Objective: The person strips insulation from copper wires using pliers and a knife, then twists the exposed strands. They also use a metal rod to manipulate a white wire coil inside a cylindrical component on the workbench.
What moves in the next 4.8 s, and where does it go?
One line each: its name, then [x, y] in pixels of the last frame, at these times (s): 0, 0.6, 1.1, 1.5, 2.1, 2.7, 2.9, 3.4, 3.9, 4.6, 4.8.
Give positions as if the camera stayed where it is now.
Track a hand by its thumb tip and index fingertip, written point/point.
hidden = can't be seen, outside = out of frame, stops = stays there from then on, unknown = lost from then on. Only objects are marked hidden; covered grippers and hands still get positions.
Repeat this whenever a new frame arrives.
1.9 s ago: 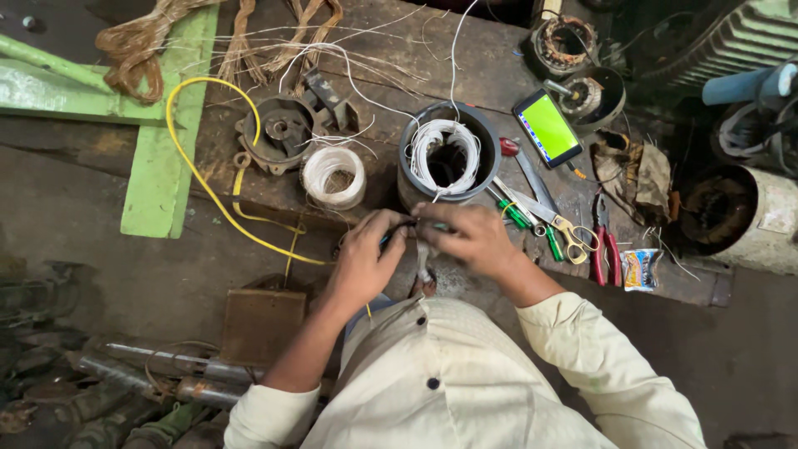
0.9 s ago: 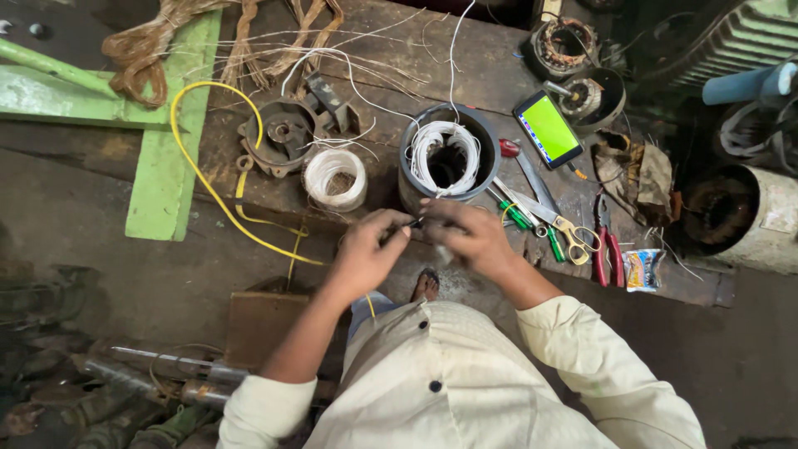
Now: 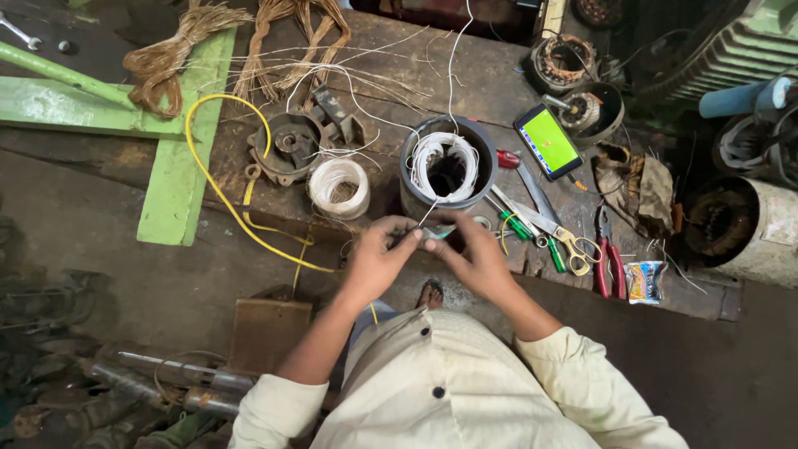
left hand: [417, 233]/[415, 229] [412, 237]/[419, 234] [415, 233]/[412, 224] [412, 230]/[408, 219] [412, 233]/[406, 223] [420, 230]/[417, 225] [416, 232]/[414, 221] [419, 231]/[415, 214] [418, 223]/[413, 214] [425, 211]/[414, 221] [418, 212]/[412, 224]
right hand: [431, 241]/[436, 221] [462, 273]/[465, 242] [439, 213]/[434, 201] [427, 219]/[419, 199] [435, 225]/[423, 208] [440, 232]/[427, 210] [445, 235]/[426, 218] [430, 209]/[427, 195] [444, 230]/[447, 215] [430, 229]/[435, 228] [458, 293]/[470, 299]

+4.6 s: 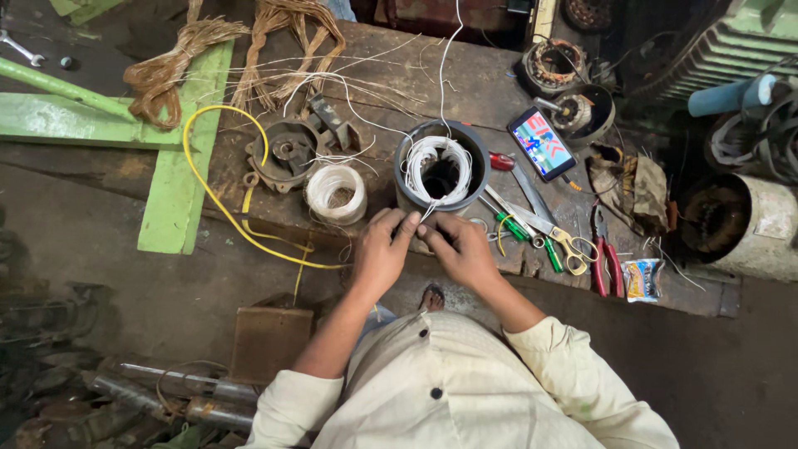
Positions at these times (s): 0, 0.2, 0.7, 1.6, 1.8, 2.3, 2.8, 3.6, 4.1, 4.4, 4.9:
black electrical tape roll: [479, 226] [479, 226] [470, 232] [399, 265] [393, 268] [401, 266] [370, 239] [378, 226] [414, 255] [391, 234] [407, 248]
white lead wire with taped splice: [424, 217] [414, 214] [408, 232] [398, 239] [407, 239] [406, 240] [402, 234] [406, 228] [421, 227] [424, 221] [411, 226]
left hand: [417, 215]/[408, 225] [411, 216]/[406, 228] [381, 269]/[372, 252] [377, 266]/[376, 255] [379, 278]/[374, 264] [377, 268]/[371, 262] [387, 252]/[378, 260] [390, 239]/[377, 248] [390, 253]/[383, 245] [401, 254]/[386, 256] [384, 247]/[379, 246]
right hand: [423, 232]/[428, 231] [452, 294]/[465, 300] [470, 246]/[473, 233] [410, 279]/[407, 271] [419, 291]/[405, 269] [407, 274]/[406, 238] [419, 257]/[429, 244] [419, 247]/[425, 234] [421, 251]/[431, 242] [419, 246]/[427, 235] [420, 257]/[424, 238]

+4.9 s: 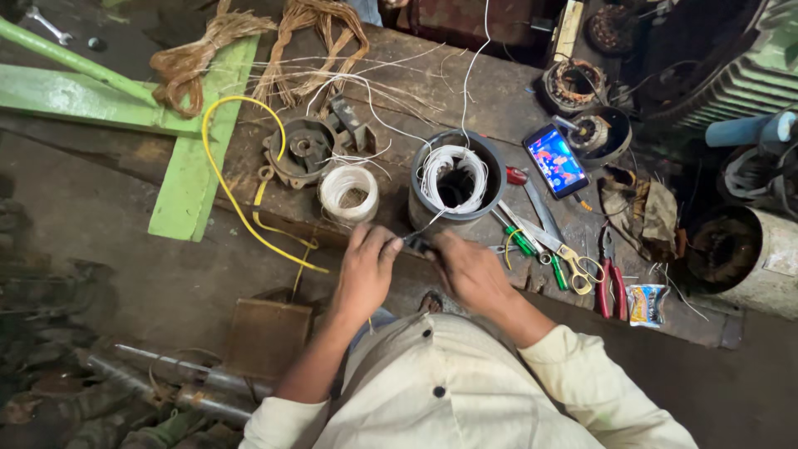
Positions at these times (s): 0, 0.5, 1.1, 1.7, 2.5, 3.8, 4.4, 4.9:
black electrical tape roll: [420, 247] [410, 231] [418, 226] [441, 241] [444, 236] hidden hidden hidden
white lead wire with taped splice: [426, 226] [429, 227] [434, 220] [436, 223] [437, 224] [437, 226] [439, 224] [443, 223]
left hand: [398, 243]/[393, 242] [411, 232]/[397, 244] [421, 247]/[405, 247] [414, 243]/[409, 235] [420, 238]/[412, 232] [428, 243]/[422, 221] [428, 223]/[417, 225] [435, 227]/[429, 232]
right hand: [432, 257]/[438, 238] [436, 247]/[446, 240] [442, 229]/[444, 218] [451, 227]/[460, 222] [452, 227]/[461, 224] [452, 230]/[458, 218] [432, 238]/[427, 231] [447, 239]/[445, 235]

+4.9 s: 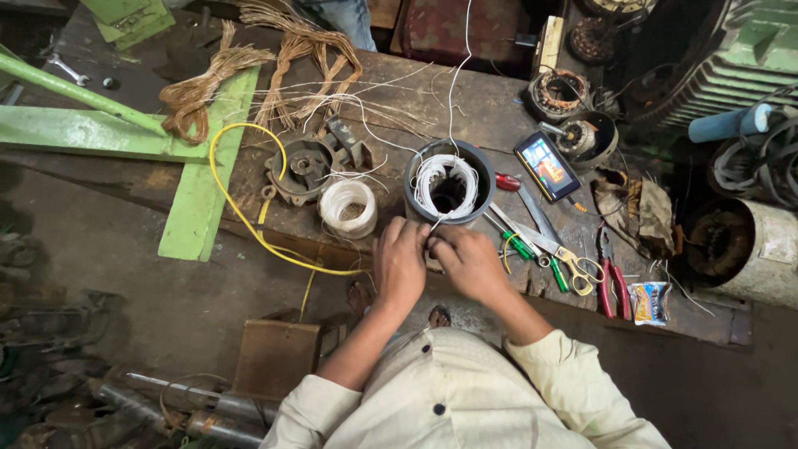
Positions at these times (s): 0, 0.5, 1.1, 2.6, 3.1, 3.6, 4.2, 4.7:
black electrical tape roll: hidden [439, 279] [417, 274] [387, 256] [401, 262] [400, 257] [393, 282] [397, 252]
white lead wire with taped splice: [434, 226] [432, 231] [413, 245] [423, 237] [428, 240] [423, 247] [420, 247] [427, 234]
thin yellow wire: hidden hidden hidden [365, 325] [368, 320] [373, 322] [381, 323] [373, 323]
left hand: [425, 230]/[420, 235] [430, 255]/[420, 243] [400, 283]/[396, 267] [387, 277]/[380, 267] [384, 269]/[379, 256] [393, 257]/[390, 267] [403, 253]/[405, 273] [398, 271]/[397, 263]
right hand: [439, 242]/[437, 238] [439, 295]/[430, 284] [424, 293]/[425, 283] [396, 265]/[400, 246] [414, 267]/[424, 238] [407, 276]/[418, 267] [417, 270]/[427, 262] [418, 258]/[423, 240]

